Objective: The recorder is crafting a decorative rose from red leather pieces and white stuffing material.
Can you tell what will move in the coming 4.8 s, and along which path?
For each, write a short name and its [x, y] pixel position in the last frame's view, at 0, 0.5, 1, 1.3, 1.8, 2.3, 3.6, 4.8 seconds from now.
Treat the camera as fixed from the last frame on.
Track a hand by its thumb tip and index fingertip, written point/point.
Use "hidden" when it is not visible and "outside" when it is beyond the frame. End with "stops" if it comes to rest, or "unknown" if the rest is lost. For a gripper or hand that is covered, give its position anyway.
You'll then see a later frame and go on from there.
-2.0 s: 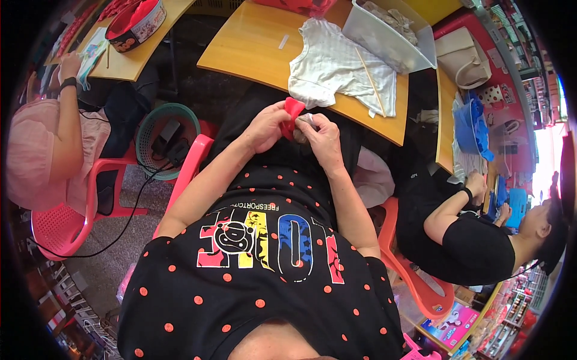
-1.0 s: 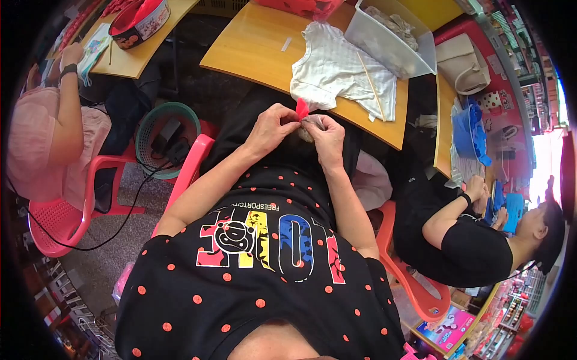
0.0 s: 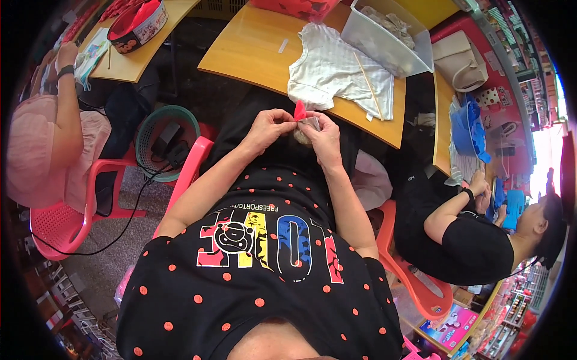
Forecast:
red fabric pouch: [299, 112] [296, 112] [301, 109] [299, 116] [291, 118] [295, 125] [287, 125] [293, 117]
left hand: [295, 126]/[294, 125] [296, 124]/[296, 125] [296, 121]/[297, 121] [300, 125]/[300, 112] [292, 120]/[298, 117] [296, 124]/[302, 125] [283, 107]/[298, 113] [299, 119]/[302, 112]

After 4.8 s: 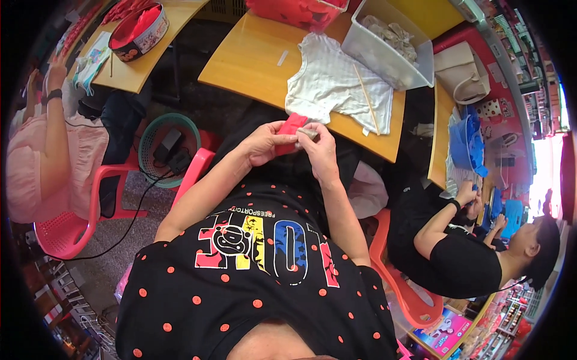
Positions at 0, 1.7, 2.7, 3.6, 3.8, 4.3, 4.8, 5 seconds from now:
red fabric pouch: [290, 131] [303, 94] [308, 100] [299, 87] [303, 87] [270, 64] [274, 81] [272, 83]
white stuffing packet: [306, 135] [316, 105] hidden [309, 91] [314, 95] [285, 70] [277, 78] [277, 79]
left hand: [295, 135]/[300, 126] [305, 96]/[306, 95] [311, 97]/[317, 100] [293, 78]/[305, 77] [296, 79]/[306, 75] [237, 62]/[243, 57] [248, 76]/[247, 68] [258, 75]/[263, 72]
right hand: [300, 133]/[302, 129] [313, 104]/[317, 100] [313, 102]/[317, 101] [308, 99]/[316, 89] [302, 103]/[313, 93] [287, 78]/[291, 68] [288, 88]/[289, 79] [283, 90]/[286, 77]

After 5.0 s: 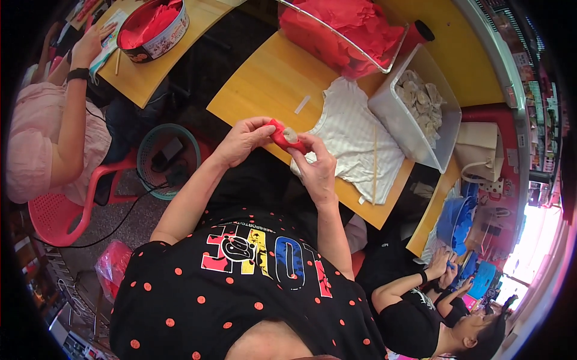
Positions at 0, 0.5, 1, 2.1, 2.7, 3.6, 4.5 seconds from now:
red fabric pouch: [284, 139] [287, 141] [287, 138] [304, 127] [301, 118] [282, 150] [280, 158]
white stuffing packet: [290, 136] hidden hidden hidden hidden [296, 148] [293, 156]
left hand: [271, 125]/[278, 120] [273, 124]/[285, 127] [276, 126]/[286, 131] [250, 111]/[261, 110] [246, 135]/[254, 135] [277, 139]/[282, 140] [278, 143]/[283, 144]
right hand: [293, 150]/[299, 136] [293, 155]/[297, 145] [291, 151]/[295, 141] [300, 140]/[310, 127] [308, 128]/[311, 123] [287, 151]/[290, 143] [284, 157]/[285, 155]

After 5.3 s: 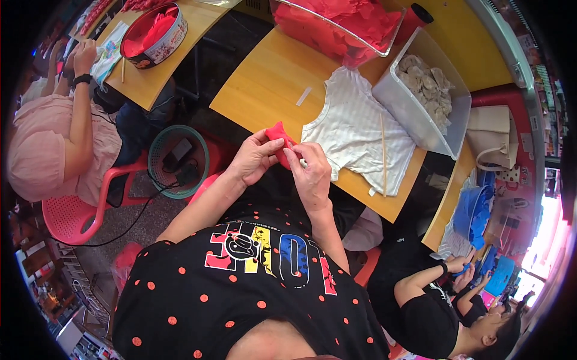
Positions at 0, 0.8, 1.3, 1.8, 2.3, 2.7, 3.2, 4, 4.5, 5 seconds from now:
red fabric pouch: [282, 144] [285, 163] [283, 166] [277, 166] [289, 113] [283, 116] [291, 134] [304, 150] [303, 144] [299, 149]
left hand: [279, 139]/[283, 131] [291, 159]/[290, 146] [288, 158]/[288, 161] [283, 153]/[286, 160] [255, 135]/[267, 144] [253, 135]/[261, 135] [277, 130]/[280, 124] [291, 149]/[296, 139] [292, 139]/[301, 133] [295, 140]/[300, 135]
right hand: [289, 152]/[297, 148] [292, 152]/[295, 145] [299, 151]/[296, 152] [302, 166]/[296, 151] [294, 124]/[297, 115] [296, 119]/[298, 113] [293, 140]/[298, 130] [302, 158]/[310, 144] [304, 155]/[313, 144] [304, 152]/[312, 146]

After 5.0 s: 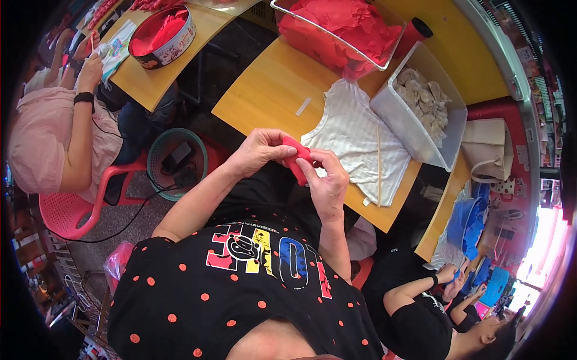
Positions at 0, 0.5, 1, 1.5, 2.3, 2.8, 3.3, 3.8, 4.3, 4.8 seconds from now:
red fabric pouch: [298, 158] [301, 163] [299, 157] [307, 136] [290, 148] [298, 154] [300, 163] [299, 167] [304, 160] [298, 168]
left hand: [293, 150]/[299, 144] [290, 139]/[295, 144] [293, 149]/[295, 149] [267, 155]/[276, 156] [277, 143]/[284, 140] [289, 148]/[293, 145] [293, 153]/[301, 153] [296, 162]/[300, 169] [297, 168]/[301, 173] [299, 158]/[304, 160]
right hand: [302, 161]/[310, 156] [305, 163]/[314, 153] [299, 162]/[305, 153] [311, 140]/[307, 136] [291, 156]/[296, 150] [297, 156]/[303, 149] [300, 155]/[303, 155] [306, 152]/[304, 153] [313, 146]/[310, 149] [311, 153]/[305, 152]

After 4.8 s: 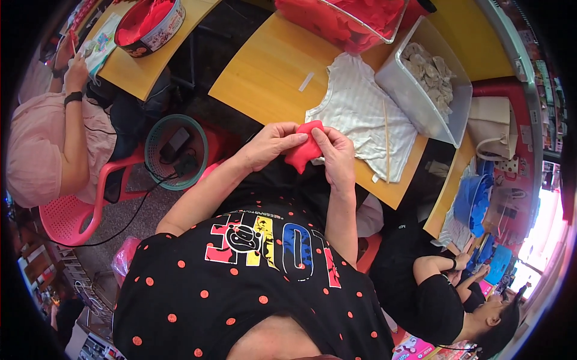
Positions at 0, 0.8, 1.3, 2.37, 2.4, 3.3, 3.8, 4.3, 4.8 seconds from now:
red fabric pouch: hidden hidden hidden hidden hidden hidden hidden outside [347, 48]
left hand: [305, 135]/[310, 138] [298, 122]/[305, 127] [303, 130]/[307, 127] [293, 173]/[293, 173] [293, 172]/[293, 172] [302, 182]/[297, 182] [273, 151]/[277, 153] [264, 135]/[267, 139] [294, 90]/[302, 88]
right hand: [318, 129]/[311, 129] [307, 145]/[313, 136] [314, 146]/[323, 140] [347, 208]/[349, 211] [347, 208]/[349, 211] [434, 187]/[439, 173] outside outside [362, 53]/[359, 52]

